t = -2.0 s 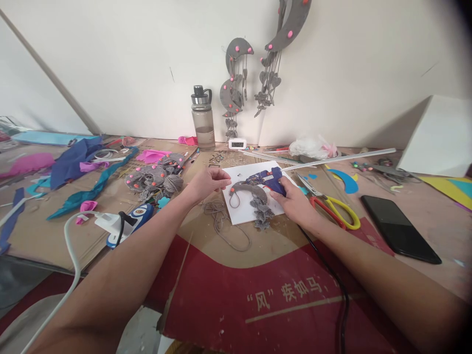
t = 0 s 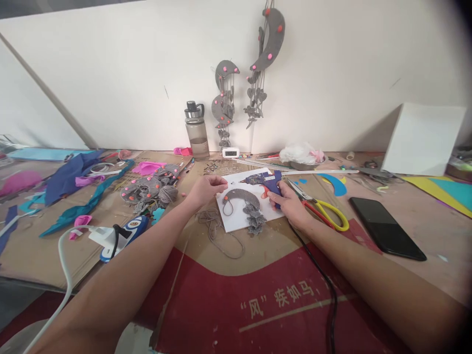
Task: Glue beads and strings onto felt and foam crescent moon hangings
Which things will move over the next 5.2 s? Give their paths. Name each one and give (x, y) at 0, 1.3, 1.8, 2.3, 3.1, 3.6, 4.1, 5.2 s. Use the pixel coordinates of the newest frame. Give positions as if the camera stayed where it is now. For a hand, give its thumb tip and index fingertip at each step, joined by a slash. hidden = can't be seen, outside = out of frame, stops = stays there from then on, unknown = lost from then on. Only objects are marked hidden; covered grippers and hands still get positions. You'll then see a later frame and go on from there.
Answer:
blue hot glue gun: (268, 182) (270, 180) (270, 180) (270, 180) (270, 180) (271, 180) (271, 179) (279, 175)
left hand: (229, 187)/(226, 187) (234, 190)/(234, 191) stops
right hand: (266, 191)/(271, 192) (267, 190)/(269, 188) (267, 190)/(270, 188) (267, 190)/(270, 188) (266, 190)/(270, 189) (267, 190)/(270, 188) (267, 190)/(271, 188) (274, 188)/(277, 178)

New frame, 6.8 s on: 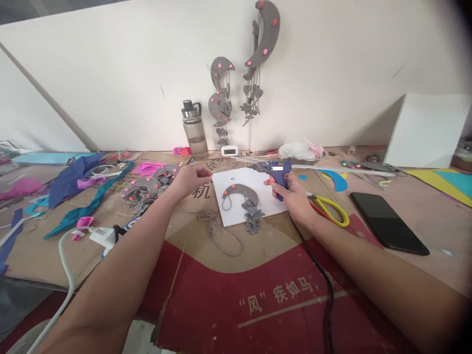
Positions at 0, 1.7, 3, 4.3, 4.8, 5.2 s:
blue hot glue gun: (275, 171) hidden (288, 191) (295, 187) (295, 187) (290, 190)
small pink bead: (211, 173) (252, 192) (252, 194) (256, 196) (254, 195) (251, 193)
left hand: (213, 180)/(211, 179) (253, 195)/(251, 194) (252, 196)/(251, 197) (253, 198)/(254, 199) (253, 195)/(253, 197) (252, 194)/(251, 196)

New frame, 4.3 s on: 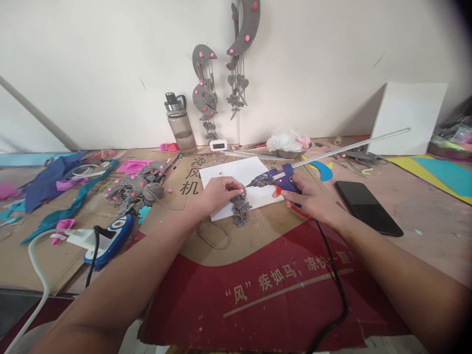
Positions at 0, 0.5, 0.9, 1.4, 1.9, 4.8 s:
left hand: (240, 192)/(242, 193) (240, 189)/(240, 191) (239, 188)/(238, 190) (239, 190)/(240, 191) (242, 192)/(245, 194) (200, 168)/(202, 168)
right hand: (279, 189)/(284, 191) (277, 189)/(285, 191) (275, 193)/(281, 193) (276, 195)/(277, 190) (282, 188)/(282, 179) unknown

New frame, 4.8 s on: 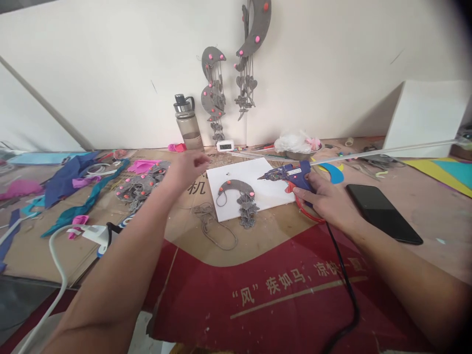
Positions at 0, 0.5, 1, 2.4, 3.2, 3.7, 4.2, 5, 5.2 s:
blue hot glue gun: hidden hidden (292, 176) (275, 181) (274, 180) (274, 180) (274, 181) (283, 175) (286, 175)
small reddish-pink bead: hidden hidden (188, 176) (231, 178) (232, 177) (233, 178) (233, 179) (240, 181) (243, 180)

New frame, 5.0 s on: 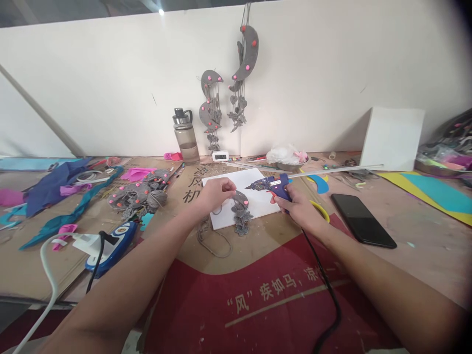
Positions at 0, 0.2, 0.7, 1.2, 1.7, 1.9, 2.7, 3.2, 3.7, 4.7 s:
blue hot glue gun: (274, 185) (277, 184) (281, 184) (281, 184) (282, 184) (282, 185) (281, 184) (281, 185) (281, 178) (237, 170)
left hand: (236, 194)/(235, 193) (238, 192)/(239, 191) (240, 192)/(241, 194) (240, 192)/(241, 195) (240, 191)/(243, 194) (238, 189)/(242, 190) (230, 195)/(242, 196) (229, 193)/(242, 191) (280, 263)/(282, 267) (285, 347)/(296, 341)
right hand: (274, 196)/(277, 195) (276, 196)/(280, 198) (279, 196)/(281, 197) (279, 196)/(281, 196) (280, 196)/(280, 194) (280, 196)/(280, 196) (279, 197)/(281, 195) (279, 197)/(282, 195) (275, 192)/(278, 189) (229, 178)/(236, 177)

